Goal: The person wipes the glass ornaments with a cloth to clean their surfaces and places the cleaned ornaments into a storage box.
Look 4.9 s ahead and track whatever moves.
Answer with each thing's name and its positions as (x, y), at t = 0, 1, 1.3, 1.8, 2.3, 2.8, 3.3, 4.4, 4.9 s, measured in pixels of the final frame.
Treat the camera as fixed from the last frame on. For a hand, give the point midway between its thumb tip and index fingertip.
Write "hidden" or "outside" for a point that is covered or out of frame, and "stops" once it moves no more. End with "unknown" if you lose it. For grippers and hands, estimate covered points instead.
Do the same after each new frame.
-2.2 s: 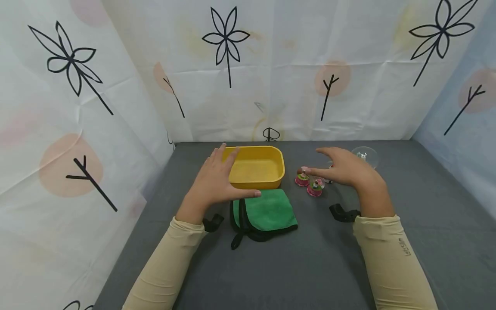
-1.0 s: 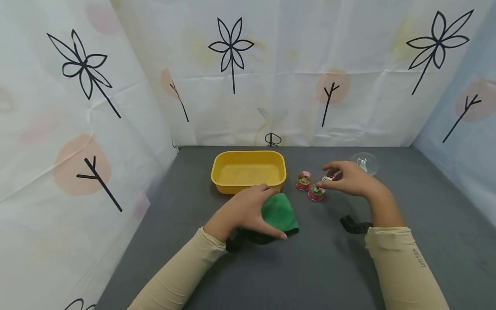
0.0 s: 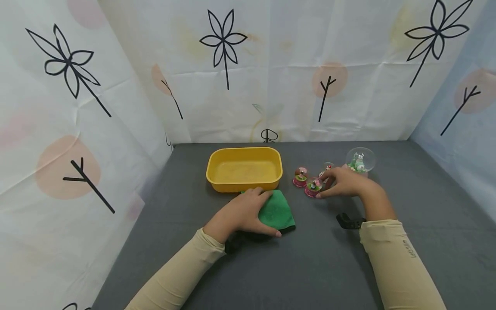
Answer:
green and black cloth: (270, 214) (270, 214) (270, 214) (271, 212) (271, 212) (272, 213) (273, 214) (278, 216) (279, 205)
small snow globe with pink base: (313, 187) (313, 187) (314, 186) (313, 187) (313, 188) (313, 188) (312, 188) (311, 183) (308, 177)
right hand: (318, 189) (313, 191) (312, 191) (312, 190) (311, 192) (310, 193) (310, 194) (308, 188) (308, 185)

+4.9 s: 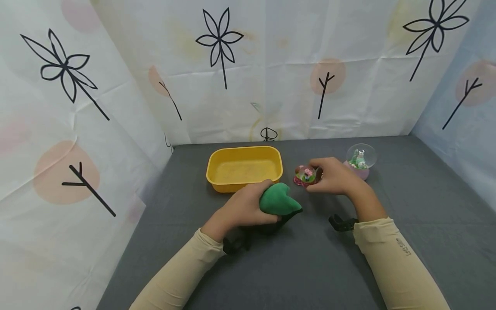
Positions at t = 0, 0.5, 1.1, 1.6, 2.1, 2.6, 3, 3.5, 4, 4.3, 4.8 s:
green and black cloth: (277, 205) (274, 194) (273, 193) (272, 194) (271, 195) (271, 196) (268, 196) stops
small snow globe with pink base: (308, 176) (304, 175) (301, 176) (296, 177) (290, 177) (284, 177) (278, 177) stops
left hand: (278, 207) (279, 190) (277, 187) (277, 188) (277, 185) (276, 181) (273, 178) stops
right hand: (308, 183) (304, 181) (301, 182) (297, 182) (296, 182) (290, 182) (287, 181) stops

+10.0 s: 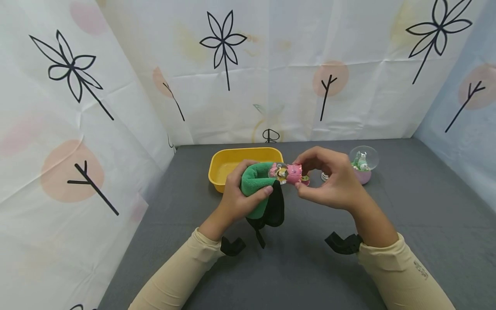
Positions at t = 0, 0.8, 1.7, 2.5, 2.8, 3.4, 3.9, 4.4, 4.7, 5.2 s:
small snow globe with pink base: (285, 173) (282, 174) (288, 177) (298, 173) (295, 174) (292, 175) (286, 181) (286, 182) (285, 184) (283, 181)
right hand: (296, 177) (292, 181) (286, 175) (293, 176) (289, 177) (286, 180) (279, 186) stops

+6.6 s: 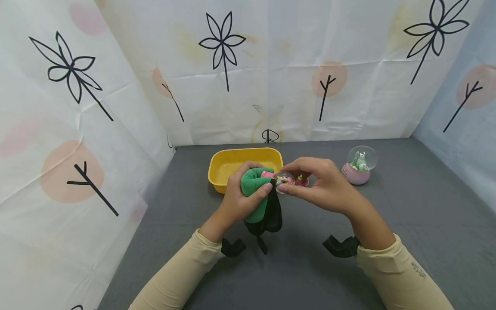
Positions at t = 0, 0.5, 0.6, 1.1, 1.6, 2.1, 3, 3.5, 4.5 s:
green and black cloth: (261, 199) (263, 203) (265, 205) (281, 239) (275, 224) (265, 210) (258, 202) (258, 197) (272, 193)
small snow globe with pink base: (278, 180) (280, 184) (281, 185) (292, 212) (273, 187) (274, 173) (266, 179) (264, 175) (277, 165)
left hand: (267, 178) (270, 181) (272, 184) (298, 211) (282, 190) (268, 185) (247, 174) (249, 174) (262, 171)
right hand: (281, 185) (281, 189) (282, 192) (269, 186) (272, 176) (277, 174) (271, 179) (270, 175) (286, 160)

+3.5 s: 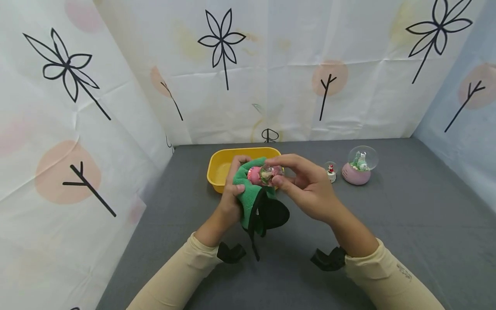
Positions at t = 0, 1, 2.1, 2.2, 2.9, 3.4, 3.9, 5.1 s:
green and black cloth: (259, 198) (273, 194) (266, 202) (268, 204) (254, 189) (229, 176) (225, 179) (225, 178)
small snow globe with pink base: (265, 176) (278, 165) (272, 178) (273, 178) (285, 157) (278, 163) (268, 170) (264, 174)
left hand: (249, 175) (263, 172) (262, 184) (264, 185) (244, 173) (220, 161) stops
right hand: (271, 176) (288, 161) (280, 173) (280, 171) (295, 152) (277, 159) (262, 166) (273, 160)

